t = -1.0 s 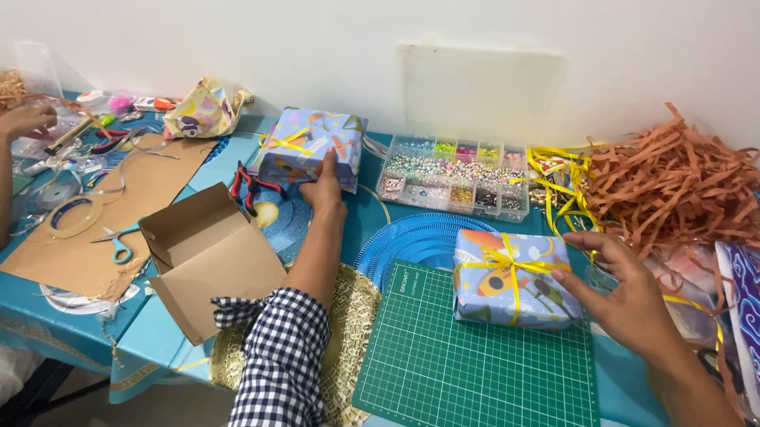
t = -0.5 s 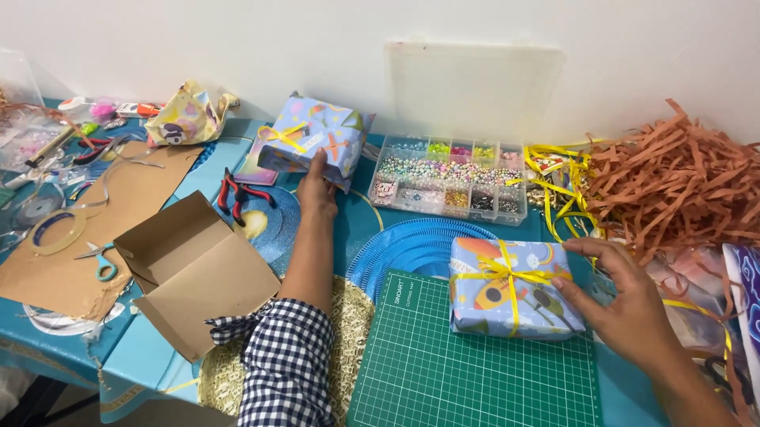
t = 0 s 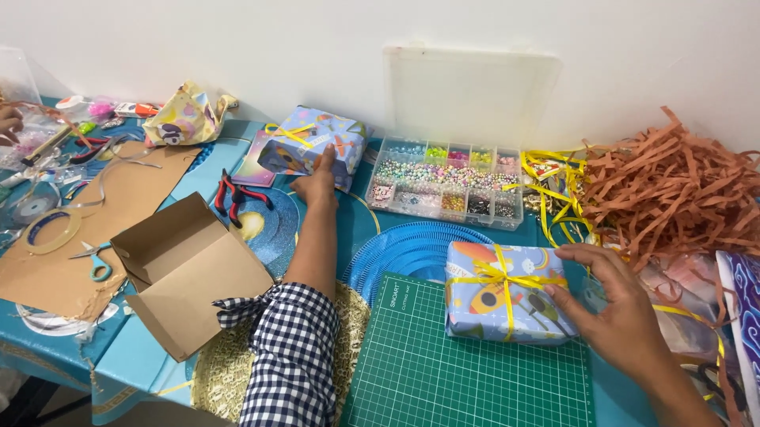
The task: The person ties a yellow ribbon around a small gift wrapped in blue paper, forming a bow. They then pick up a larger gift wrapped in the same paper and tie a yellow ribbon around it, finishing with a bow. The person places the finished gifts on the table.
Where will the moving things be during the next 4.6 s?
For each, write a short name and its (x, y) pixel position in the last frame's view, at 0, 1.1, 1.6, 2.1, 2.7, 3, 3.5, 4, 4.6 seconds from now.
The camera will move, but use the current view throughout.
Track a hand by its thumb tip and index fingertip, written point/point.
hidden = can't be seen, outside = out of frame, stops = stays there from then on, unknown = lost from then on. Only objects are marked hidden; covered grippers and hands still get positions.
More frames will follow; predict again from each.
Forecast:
larger blue wrapped gift with yellow ribbon: (313, 145) (323, 152) (316, 161) stops
small blue wrapped gift with yellow bow: (507, 292) (507, 299) (509, 297) (492, 261) (440, 199) (371, 117) (317, 117) stops
left hand: (331, 147)/(301, 178) (343, 161)/(312, 175) (465, 286)/(448, 284) (450, 277)/(428, 228) (373, 258)/(376, 252) (445, 322)/(431, 292) (448, 332)/(433, 300) (445, 331)/(431, 301) (442, 330)/(426, 299)
right hand: (552, 290)/(559, 255) (584, 281)/(583, 258) (581, 295)/(566, 296) (550, 307)/(567, 262) (479, 233)/(486, 203) (399, 145)/(408, 138) (335, 112)/(356, 127) (341, 120)/(366, 127) (331, 138)/(347, 109)

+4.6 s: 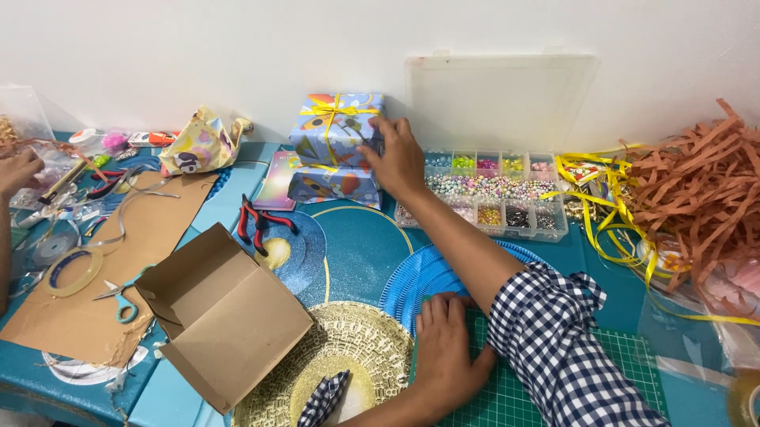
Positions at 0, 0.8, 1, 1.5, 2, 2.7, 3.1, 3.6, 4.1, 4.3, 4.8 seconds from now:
larger blue wrapped gift with yellow ribbon: (332, 183) (330, 177) (334, 179) (337, 179) (360, 178) stops
bunch of rust-orange shredded paper: (697, 192) (697, 192) (697, 192) (697, 192) (697, 192) (697, 192) (697, 192) (714, 185) (722, 175) (757, 158) outside
left hand: (492, 345)/(470, 312) (484, 348)/(462, 297) (488, 349)/(463, 302) (481, 351)/(463, 300) (482, 344)/(465, 308) (511, 400)/(498, 303) (519, 388)/(496, 299) (647, 400)/(631, 349) (623, 386)/(617, 348) (625, 388)/(618, 354) (617, 389)/(606, 362)
right hand: (355, 150)/(370, 118) (349, 176)/(343, 170) (356, 176)/(353, 174) (344, 179)/(347, 185) (428, 235)/(430, 220) (694, 391)/(692, 369) (720, 363)/(711, 343) outside outside/(732, 137) outside outside

